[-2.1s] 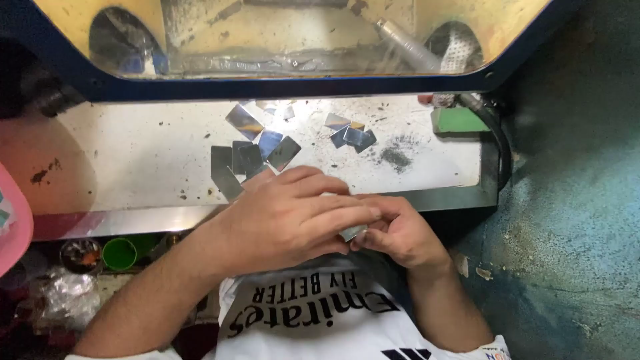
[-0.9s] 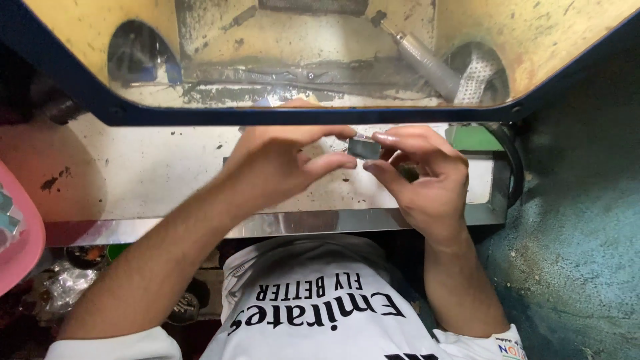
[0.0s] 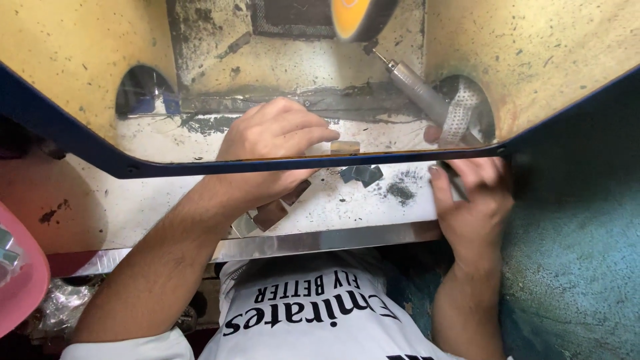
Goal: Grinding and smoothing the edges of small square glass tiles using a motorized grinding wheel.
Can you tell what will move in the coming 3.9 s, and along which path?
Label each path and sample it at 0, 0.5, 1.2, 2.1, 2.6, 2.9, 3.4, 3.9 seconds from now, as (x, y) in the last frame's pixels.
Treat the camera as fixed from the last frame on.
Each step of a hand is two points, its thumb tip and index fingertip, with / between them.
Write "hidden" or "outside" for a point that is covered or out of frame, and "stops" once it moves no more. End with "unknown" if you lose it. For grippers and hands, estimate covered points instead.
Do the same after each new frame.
small rectangular mirror-like tile: (345, 148) (343, 150) (321, 132) (320, 122) (336, 117) (348, 79) (332, 46) hidden
small dark red lump of polishing compound: (432, 134) (399, 109) (346, 70) (339, 63) (349, 134) stops
left hand: (323, 143)/(334, 135) (339, 157)/(332, 140) (316, 141)/(311, 123) (306, 132)/(306, 116) (333, 130)/(328, 105) (345, 88)/(338, 65) (325, 32)/(335, 53) (321, 21)/(333, 41)
right hand: (434, 165)/(450, 159) (437, 144)/(412, 128) (345, 80)/(350, 56) (336, 74)/(331, 70) (339, 134)/(342, 118) (370, 71)/(354, 84) (368, 24)/(342, 68) (369, 18)/(339, 58)

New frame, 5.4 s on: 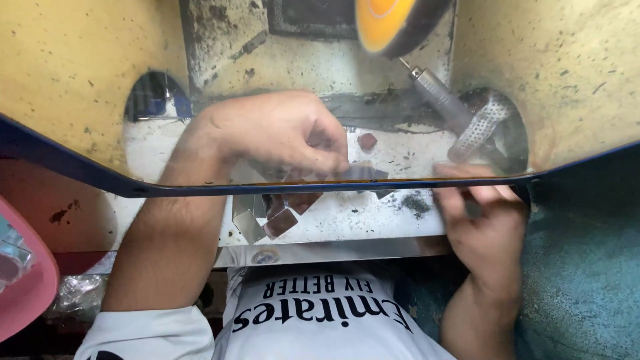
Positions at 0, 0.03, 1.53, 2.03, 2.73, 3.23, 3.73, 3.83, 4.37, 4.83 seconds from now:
small rectangular mirror-like tile: (360, 171) (360, 171) (362, 171) (366, 159) (361, 130) (357, 107) (348, 175) (350, 174) (354, 170) (342, 97)
left hand: (340, 168)/(337, 178) (341, 169)/(333, 180) (349, 175)/(332, 186) (351, 150)/(348, 159) (352, 44)/(349, 22) (340, 124)/(338, 92) (324, 183)/(330, 168) (331, 185)/(326, 162) (340, 177)/(330, 174) (325, 108)/(328, 118)
right hand: (448, 181)/(441, 192) (455, 185)/(448, 186) (384, 173)/(387, 166) (365, 173)/(384, 150) (363, 57)/(366, 54) (364, 119)/(370, 91) (367, 193)/(365, 168) (370, 192)/(363, 164) (372, 187)/(368, 158) (358, 139)/(366, 103)

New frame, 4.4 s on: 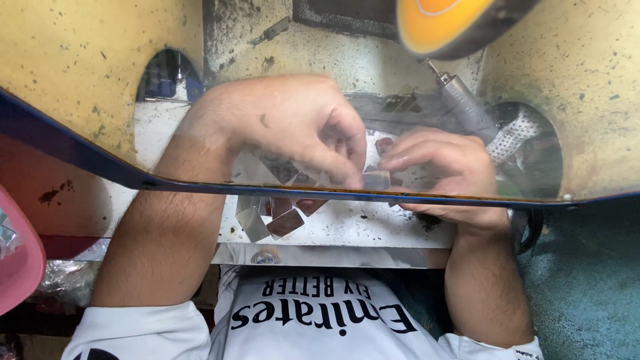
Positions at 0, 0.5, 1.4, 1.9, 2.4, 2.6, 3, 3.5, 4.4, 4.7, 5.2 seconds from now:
small rectangular mirror-like tile: (375, 181) (372, 104) (358, 86) (357, 91) (386, 76) (384, 84) (388, 68) (386, 64) (383, 56) (383, 62) (384, 74)
small dark red lump of polishing compound: (385, 146) (385, 146) (389, 60) (380, 100) (363, 119) (356, 127) (345, 140) stops
left hand: (361, 188)/(350, 183) (353, 113)/(353, 124) (336, 103)/(339, 113) (339, 107)/(341, 118) (376, 91)/(375, 112) (378, 102)/(374, 115) (374, 60)/(375, 79) (383, 33)/(385, 33) (384, 69)/(387, 43) (394, 52)/(392, 30) (387, 45)/(390, 23)
right hand: (393, 201)/(389, 170) (381, 148)/(393, 112) (390, 67)/(381, 64) (362, 124)/(380, 99) (375, 101)/(380, 82) (386, 94)/(387, 82) (404, 77)/(383, 77) (431, 34)/(391, 64) (407, 67)/(396, 70) (417, 47)/(407, 66) (408, 43)/(409, 45)

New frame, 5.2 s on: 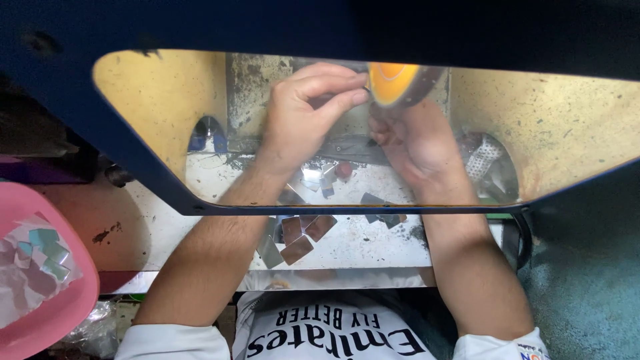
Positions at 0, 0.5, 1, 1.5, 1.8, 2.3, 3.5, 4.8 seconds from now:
small rectangular mirror-like tile: (366, 115) (367, 124) (360, 200) (366, 153) (372, 110) (372, 128) (366, 189) (388, 169)
left hand: (366, 95)/(366, 80) (361, 124)/(354, 115) (341, 211)/(338, 184) (355, 165)/(358, 168) (365, 99)/(376, 110) (359, 136)/(355, 148) (347, 198)/(345, 202) (350, 114)/(327, 133)
right hand: (384, 92)/(385, 93) (367, 126)/(380, 158) (374, 200)/(374, 201) (377, 153)/(372, 157) (398, 86)/(379, 106) (386, 128)/(380, 140) (374, 189)/(379, 155) (401, 239)/(408, 214)

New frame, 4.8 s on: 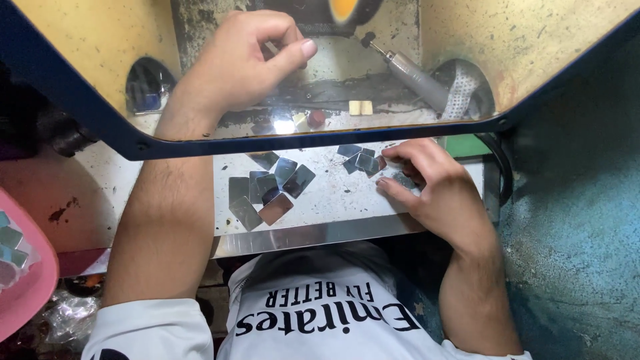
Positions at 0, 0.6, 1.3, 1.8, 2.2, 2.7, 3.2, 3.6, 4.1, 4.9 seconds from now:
small rectangular mirror-like tile: (360, 107) (360, 107) (353, 85) (338, 52) (338, 40) (329, 25) (339, 114) (338, 137) (339, 134) (338, 125)
left hand: (313, 45)/(291, 71) (309, 63)/(308, 66) (335, 78)/(333, 76) (325, 51)/(331, 59) (319, 37)/(332, 46) (319, 10)/(333, 32) (324, 122)/(327, 126) (318, 145)/(331, 136) (321, 141)/(331, 134) (320, 123)/(328, 127)
right hand: (381, 183)/(387, 156) (385, 166)/(397, 153) (367, 92)/(365, 87) (350, 58)/(346, 53) (356, 42)/(347, 46) (360, 15)/(333, 30) (347, 117)/(349, 106) (355, 142)/(360, 116) (357, 138)/(357, 110) (348, 134)/(341, 120)

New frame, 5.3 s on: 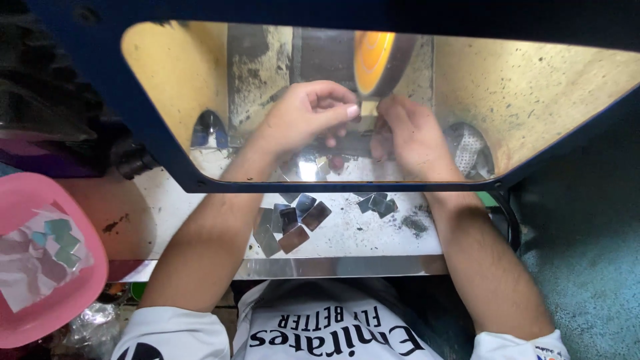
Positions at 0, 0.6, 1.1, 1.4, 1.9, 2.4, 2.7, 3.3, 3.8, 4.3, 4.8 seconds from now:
small rectangular mirror-like tile: (368, 108) (362, 117) (356, 125) (362, 195) (363, 195) (365, 148) (368, 103) (350, 132) (358, 185) stops
left hand: (353, 114)/(356, 106) (351, 87)/(353, 78) (347, 133)/(351, 109) (350, 199)/(359, 180) (351, 190)/(360, 182) (347, 148)/(355, 155) (351, 102)/(360, 99) (336, 135)/(341, 131) (333, 180)/(345, 185) (337, 182)/(347, 183) (345, 178)/(352, 183)
right hand: (382, 101)/(366, 118) (374, 69)/(370, 97) (366, 121)/(372, 144) (374, 196)/(386, 211) (369, 204)/(380, 216) (373, 153)/(369, 155) (381, 105)/(365, 112) (360, 139)/(355, 147) (366, 201)/(374, 172) (365, 206)/(372, 174) (366, 210)/(363, 170)

